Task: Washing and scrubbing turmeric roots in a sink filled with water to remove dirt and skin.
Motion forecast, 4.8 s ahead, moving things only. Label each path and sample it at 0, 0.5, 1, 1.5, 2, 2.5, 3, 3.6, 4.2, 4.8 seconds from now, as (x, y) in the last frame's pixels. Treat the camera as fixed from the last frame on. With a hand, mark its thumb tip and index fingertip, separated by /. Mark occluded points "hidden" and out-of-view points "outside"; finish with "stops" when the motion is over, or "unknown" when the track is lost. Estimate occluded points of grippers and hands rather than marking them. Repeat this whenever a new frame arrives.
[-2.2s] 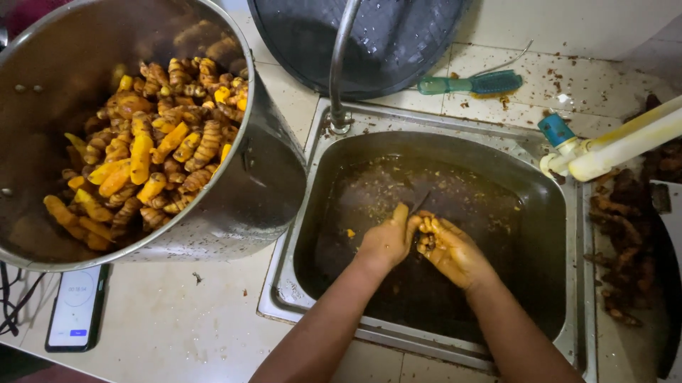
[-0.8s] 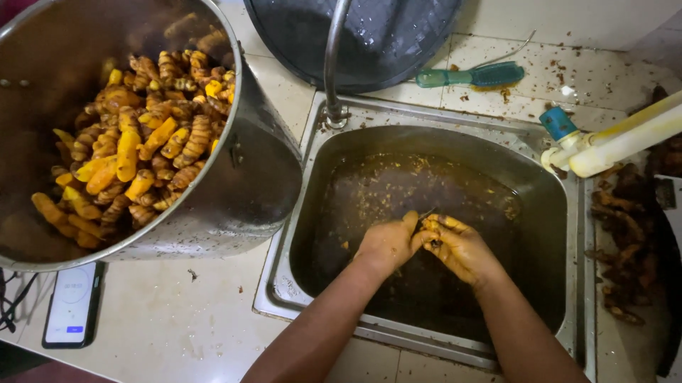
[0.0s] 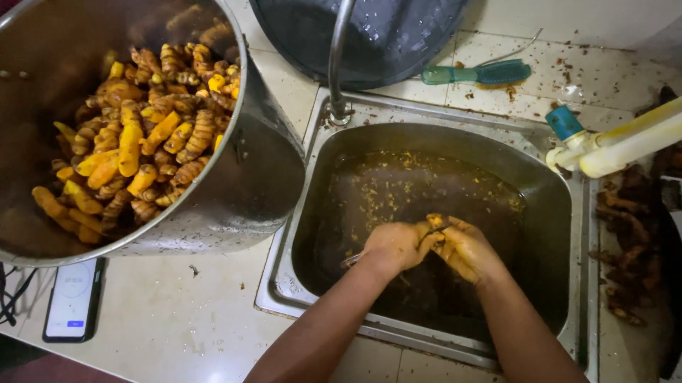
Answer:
small kitchen knife: (368, 254) (421, 218) (423, 219) (423, 225) (426, 221) (425, 221) (425, 227) (422, 217) (425, 226) (421, 219)
left hand: (438, 239)/(423, 234) (437, 240)/(414, 218) (437, 237)/(417, 220) (439, 235)/(420, 225) (439, 230)/(423, 218) (439, 235)/(417, 225) (438, 233)/(423, 224) (434, 232)/(416, 220) (436, 232)/(422, 224) (430, 232)/(413, 221)

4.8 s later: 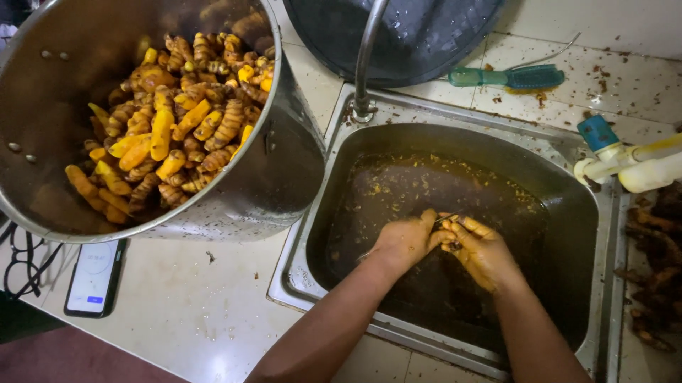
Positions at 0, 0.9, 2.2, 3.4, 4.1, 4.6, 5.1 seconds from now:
small kitchen knife: (437, 221) (362, 247) (438, 219) (438, 219) (436, 219) (368, 252) (372, 257)
knobby turmeric root: (449, 230) (445, 229) (459, 233) (449, 237) (448, 239) (448, 243) (458, 248)
left hand: (446, 235)/(429, 223) (439, 234)/(426, 232) (444, 230)/(433, 222) (449, 233)/(435, 215) (445, 236)/(434, 214) (447, 243)/(435, 231) (384, 247)/(395, 221)
right hand: (452, 226)/(448, 217) (447, 228)/(441, 217) (467, 218)/(461, 212) (458, 217)/(450, 221) (454, 216)/(451, 225) (447, 219)/(443, 222) (462, 253)/(460, 238)

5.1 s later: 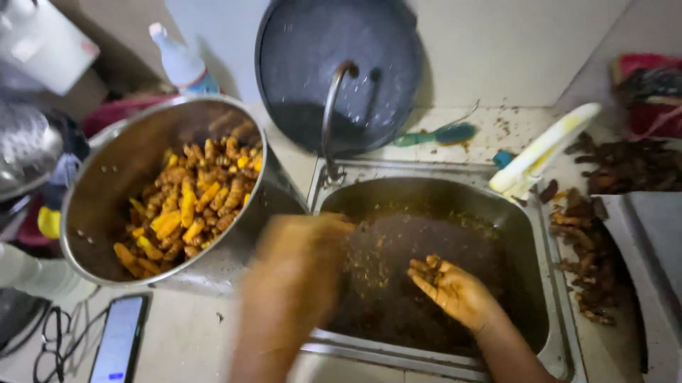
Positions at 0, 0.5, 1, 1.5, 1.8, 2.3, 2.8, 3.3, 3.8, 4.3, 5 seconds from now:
small kitchen knife: (363, 290) (365, 293) (368, 296) (370, 301) (368, 281) (369, 283) (400, 289) (396, 269) (418, 253) (429, 250) (375, 267)
knobby turmeric root: (430, 269) (435, 272) (473, 251) hidden hidden hidden hidden hidden hidden hidden hidden
branched turmeric root: hidden hidden hidden hidden hidden hidden (441, 287) (439, 274) (437, 263) (441, 258) (445, 260)
left hand: (336, 243)/(340, 227) (315, 235)/(316, 212) (384, 245)/(389, 244) (375, 260)/(376, 253) (383, 269)/(379, 265) (385, 267)/(386, 265) (430, 283)/(421, 277) (402, 271)/(396, 271) (433, 265)/(422, 253) (446, 270)/(426, 248) (444, 276)/(426, 253)
right hand: (435, 273)/(430, 261) (442, 263)/(431, 258) (475, 249)/(473, 242) (507, 210)/(504, 204) (444, 259)/(447, 239) (439, 320)/(443, 324) (453, 255)/(429, 280) (440, 281)/(448, 271) (438, 253)/(443, 251) (449, 250)/(445, 250) (451, 254)/(450, 256)

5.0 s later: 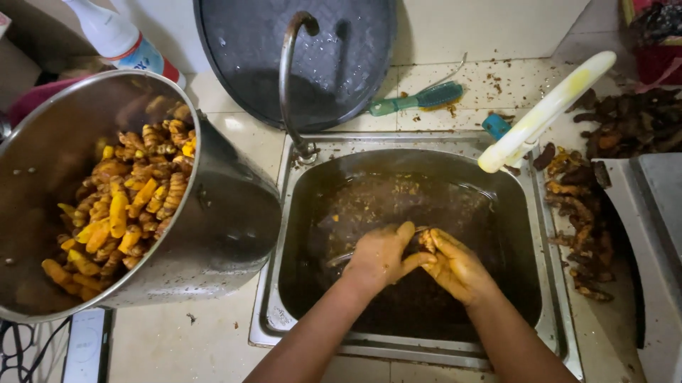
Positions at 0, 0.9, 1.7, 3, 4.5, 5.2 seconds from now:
small kitchen knife: (352, 255) (346, 270) (351, 268) (346, 268) (340, 271) (337, 273)
left hand: (426, 261)/(406, 237) (429, 257)/(410, 238) (431, 261)/(416, 253) (424, 261)/(412, 253) (427, 266)/(405, 256) (425, 264)/(403, 251)

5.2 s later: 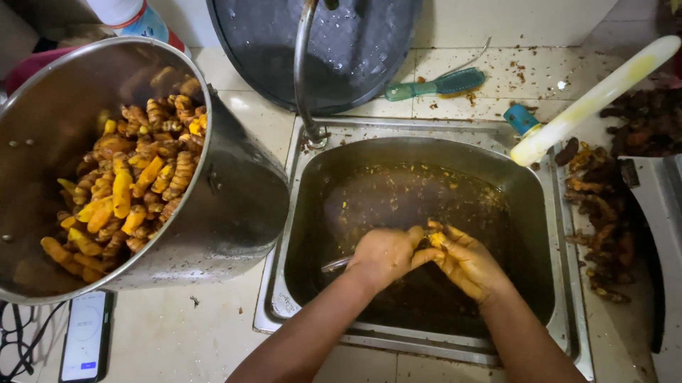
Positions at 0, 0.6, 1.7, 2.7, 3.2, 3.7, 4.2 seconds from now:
small kitchen knife: (345, 262) (346, 262) (346, 259) (348, 254) (347, 261) (353, 259) (412, 224)
left hand: (437, 257)/(414, 242) (433, 261)/(408, 242) (431, 258)/(408, 239) (431, 260)/(408, 239) (431, 261)/(416, 254) (428, 256)/(415, 253) (415, 239)/(408, 225)

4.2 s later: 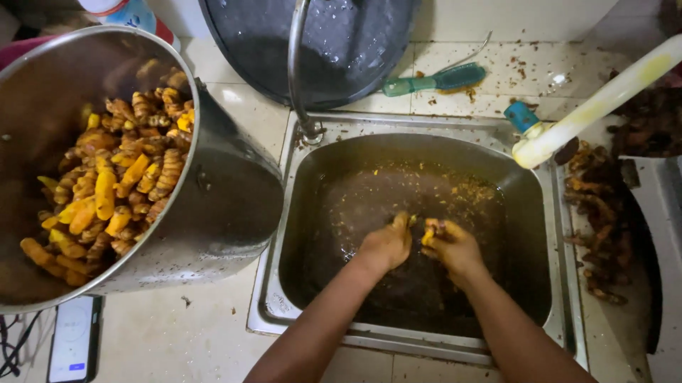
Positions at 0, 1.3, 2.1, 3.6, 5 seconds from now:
small kitchen knife: (409, 222) (411, 222) (411, 228) (351, 266) (418, 227)

